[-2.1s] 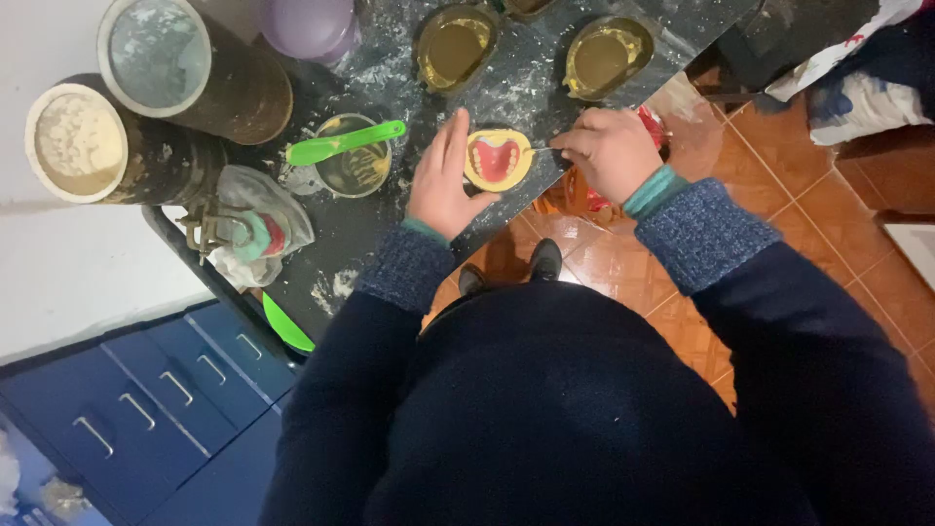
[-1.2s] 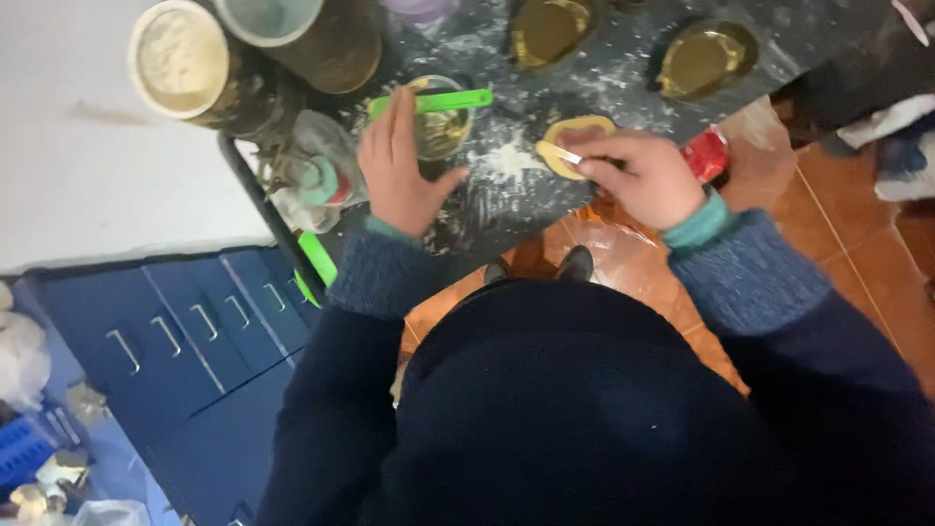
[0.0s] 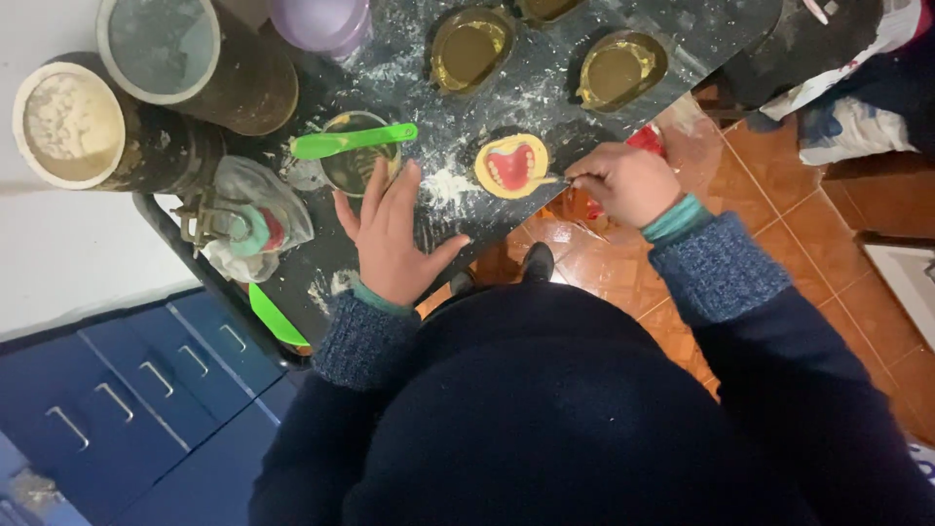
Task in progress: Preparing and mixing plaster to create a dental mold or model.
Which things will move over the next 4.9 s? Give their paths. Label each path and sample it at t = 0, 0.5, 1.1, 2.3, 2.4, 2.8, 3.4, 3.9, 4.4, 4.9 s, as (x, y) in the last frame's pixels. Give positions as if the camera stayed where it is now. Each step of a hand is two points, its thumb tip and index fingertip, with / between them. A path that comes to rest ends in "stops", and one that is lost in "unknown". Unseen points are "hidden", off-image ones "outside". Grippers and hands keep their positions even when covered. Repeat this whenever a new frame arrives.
yellow plaster dental cast with pink denture: (511, 165) (511, 165) (511, 165) (511, 165) (511, 165) (511, 165) (516, 167) (528, 163) (535, 154) (528, 154)
thin metal dental spatula: (576, 177) (581, 153) (570, 122) (436, 130) (483, 87) (578, 135) (581, 147) (588, 164) (585, 194) (452, 157)
left hand: (467, 242)/(410, 164) (475, 259)/(431, 189) (448, 254)/(405, 193) (384, 145)/(308, 73) (392, 156)/(312, 74) (474, 206)/(438, 131) (503, 206)/(491, 119) (520, 203)/(494, 121) (522, 209)/(499, 123) (425, 180)/(358, 80)
right hand: (580, 182)/(573, 173) (584, 159)/(579, 148) (572, 134)/(571, 120) (444, 140)/(438, 133) (488, 106)/(486, 94) (575, 146)/(569, 129) (580, 158)/(567, 146) (591, 174)/(580, 161) (582, 203)/(575, 187) (463, 167)/(442, 148)

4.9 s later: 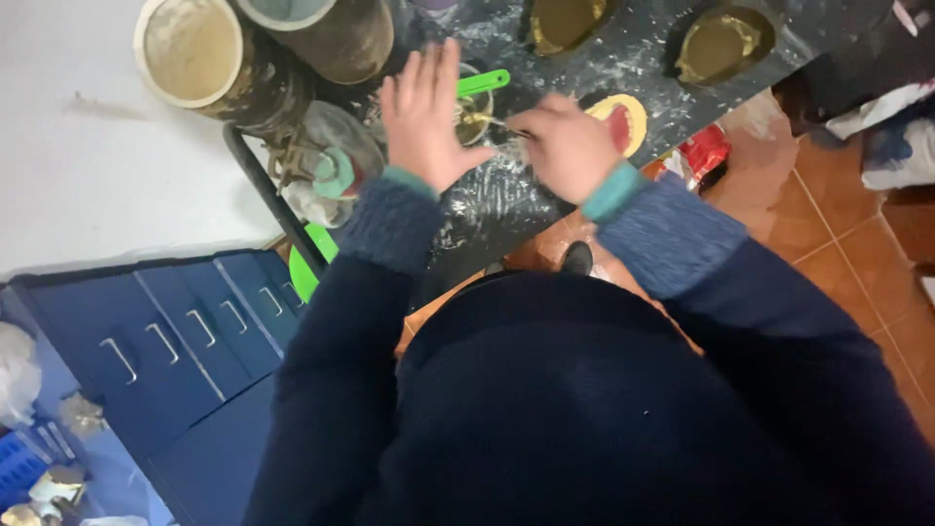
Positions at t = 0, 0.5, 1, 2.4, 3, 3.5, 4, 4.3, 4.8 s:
thin metal dental spatula: (520, 131) (583, 109) (579, 215) (652, 124) (509, 126) (611, 210) (644, 194) (658, 186) (663, 160)
left hand: (488, 153)/(445, 41) (487, 140)/(441, 43) (515, 199)/(482, 121) (451, 171)/(397, 94) (466, 133)/(421, 42) (497, 182)/(452, 96) (515, 201)/(474, 118) (514, 206)/(473, 127) (501, 209)/(459, 132)
right hand: (529, 143)/(512, 121) (583, 137)/(573, 111) (583, 201)/(569, 203) (649, 135)/(647, 119) (517, 134)/(506, 119) (606, 222)/(603, 202) (649, 211)/(637, 185) (662, 198)/(653, 178) (673, 178)/(659, 156)

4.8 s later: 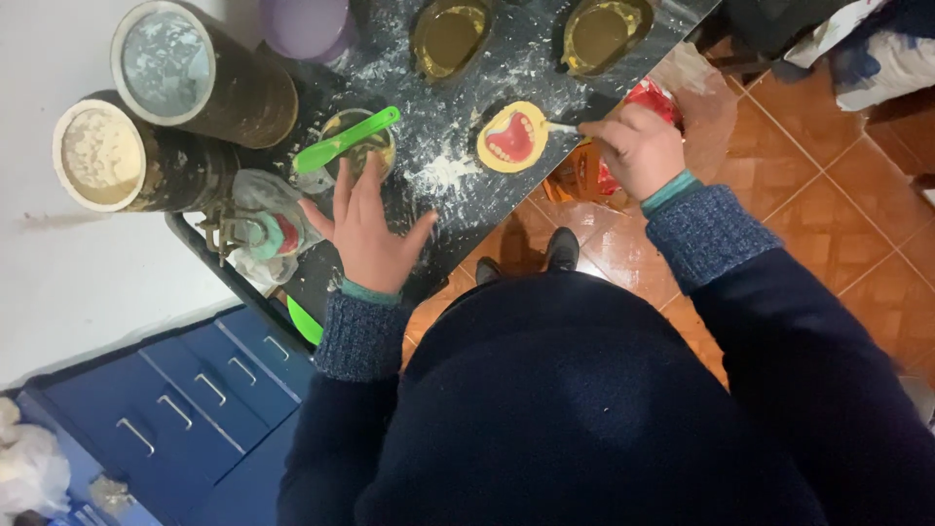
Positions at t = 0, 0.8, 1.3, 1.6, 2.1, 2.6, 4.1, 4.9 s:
yellow plaster dental cast with pink denture: (513, 137) (513, 137) (513, 137) (513, 137) (522, 143) (531, 143) (539, 137) (543, 134)
thin metal dental spatula: (589, 131) (403, 139) (450, 96) (600, 107) (594, 127) (599, 159) (612, 80) (601, 111)
left hand: (435, 219)/(370, 157) (385, 149)/(310, 79) (393, 150)/(319, 76) (429, 178)/(359, 101) (524, 191)/(503, 93) (540, 185)/(508, 100) (539, 201)/(491, 114) (521, 179)/(509, 131)
right hand: (604, 147)/(583, 129) (410, 153)/(414, 139) (461, 99)/(459, 90) (592, 110)/(595, 101) (590, 136)/(581, 121) (600, 170)/(590, 154) (611, 86)/(602, 90) (579, 132)/(577, 115)

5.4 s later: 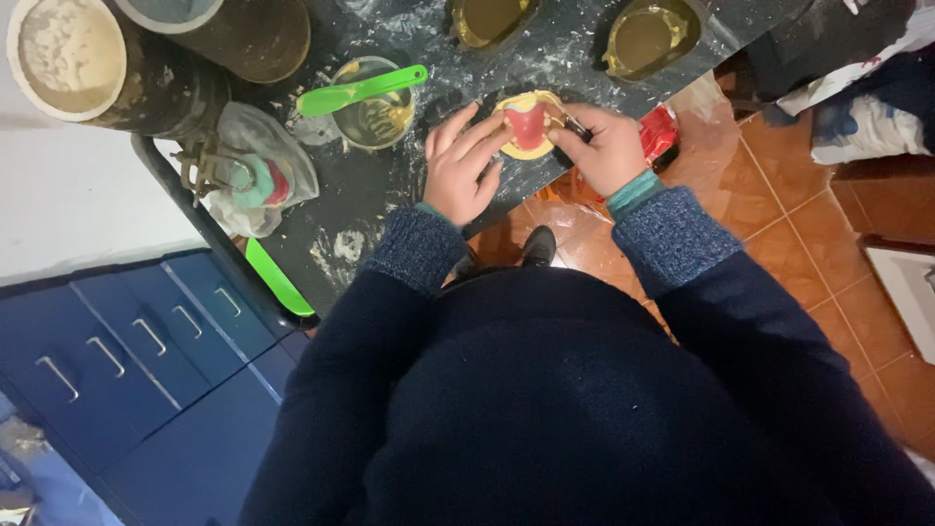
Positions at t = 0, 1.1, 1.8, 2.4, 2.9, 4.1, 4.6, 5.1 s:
thin metal dental spatula: (577, 127) (576, 126) (577, 127) (579, 118) (600, 100) (590, 149) (572, 173) (431, 108)
left hand: (495, 166)/(508, 131) (490, 160)/(512, 130) (488, 161)/(512, 134) (488, 160)/(511, 131) (488, 163)/(513, 137) (488, 163)/(513, 135) (459, 165)/(475, 128) (408, 106)/(349, 3)
right hand: (552, 135)/(552, 109) (552, 133)/(553, 109) (553, 131)/(553, 110) (557, 128)/(561, 98) (602, 109)/(596, 95) (596, 160)/(586, 145) (570, 180)/(564, 165) (433, 124)/(425, 112)

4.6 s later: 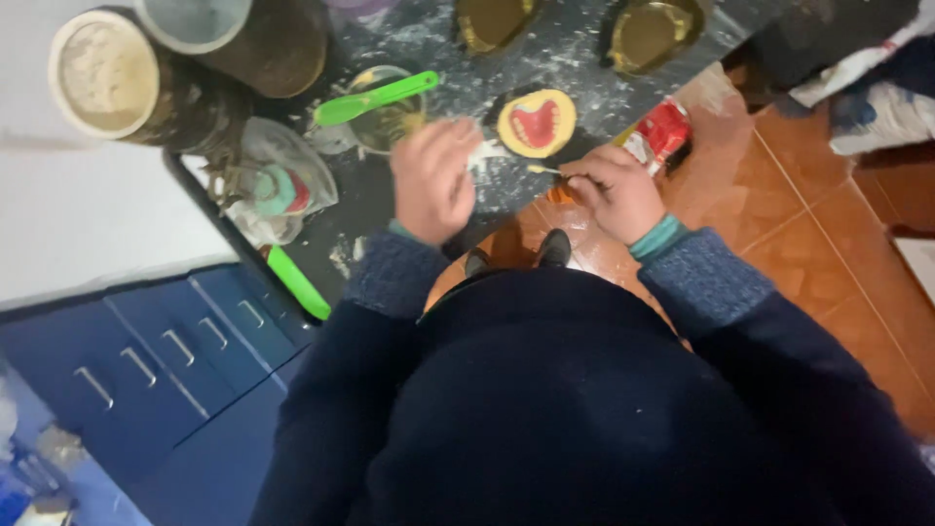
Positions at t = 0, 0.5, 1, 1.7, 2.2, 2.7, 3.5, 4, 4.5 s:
yellow plaster dental cast with pink denture: (536, 124) (536, 124) (536, 124) (524, 147) (533, 151) (533, 153) (538, 140) (544, 135) (556, 127)
thin metal dental spatula: (576, 177) (434, 120) (636, 93) (557, 89) (590, 124) (593, 137) (606, 154) (610, 164) (572, 173)
left hand: (463, 174)/(477, 138) (413, 120)/(353, 26) (483, 174)/(453, 91) (543, 258)/(481, 154) (513, 190)/(500, 100) (512, 185)/(524, 96) (534, 183)/(514, 92) (546, 184)/(522, 95) (462, 173)/(409, 97)
right hand: (574, 184)/(567, 169) (437, 135)/(429, 124) (636, 95)/(625, 106) (554, 76)/(551, 91) (595, 136)/(585, 117) (596, 149)/(582, 130) (615, 166)/(597, 144) (610, 176)/(599, 156) (571, 181)/(562, 164)

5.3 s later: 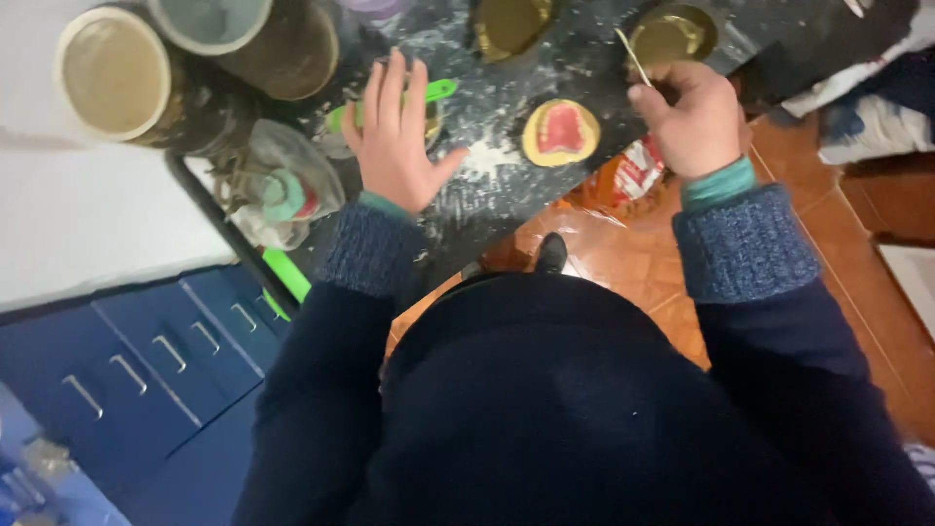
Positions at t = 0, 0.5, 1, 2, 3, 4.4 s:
yellow plaster dental cast with pink denture: (561, 133) (558, 143) (557, 143) (582, 124) stops
thin metal dental spatula: (646, 82) (608, 146) (606, 146) (601, 179) (478, 138) (575, 205)
left hand: (463, 153)/(415, 62) (514, 179)/(537, 138) (515, 182)/(539, 144) (504, 219)/(530, 183) (455, 142)/(415, 44) (483, 172)/(439, 97)
right hand: (638, 92)/(637, 82) (587, 155)/(595, 143) (585, 152)/(590, 135) (608, 200)/(601, 173) (500, 162)/(469, 129) (581, 195)/(568, 199)

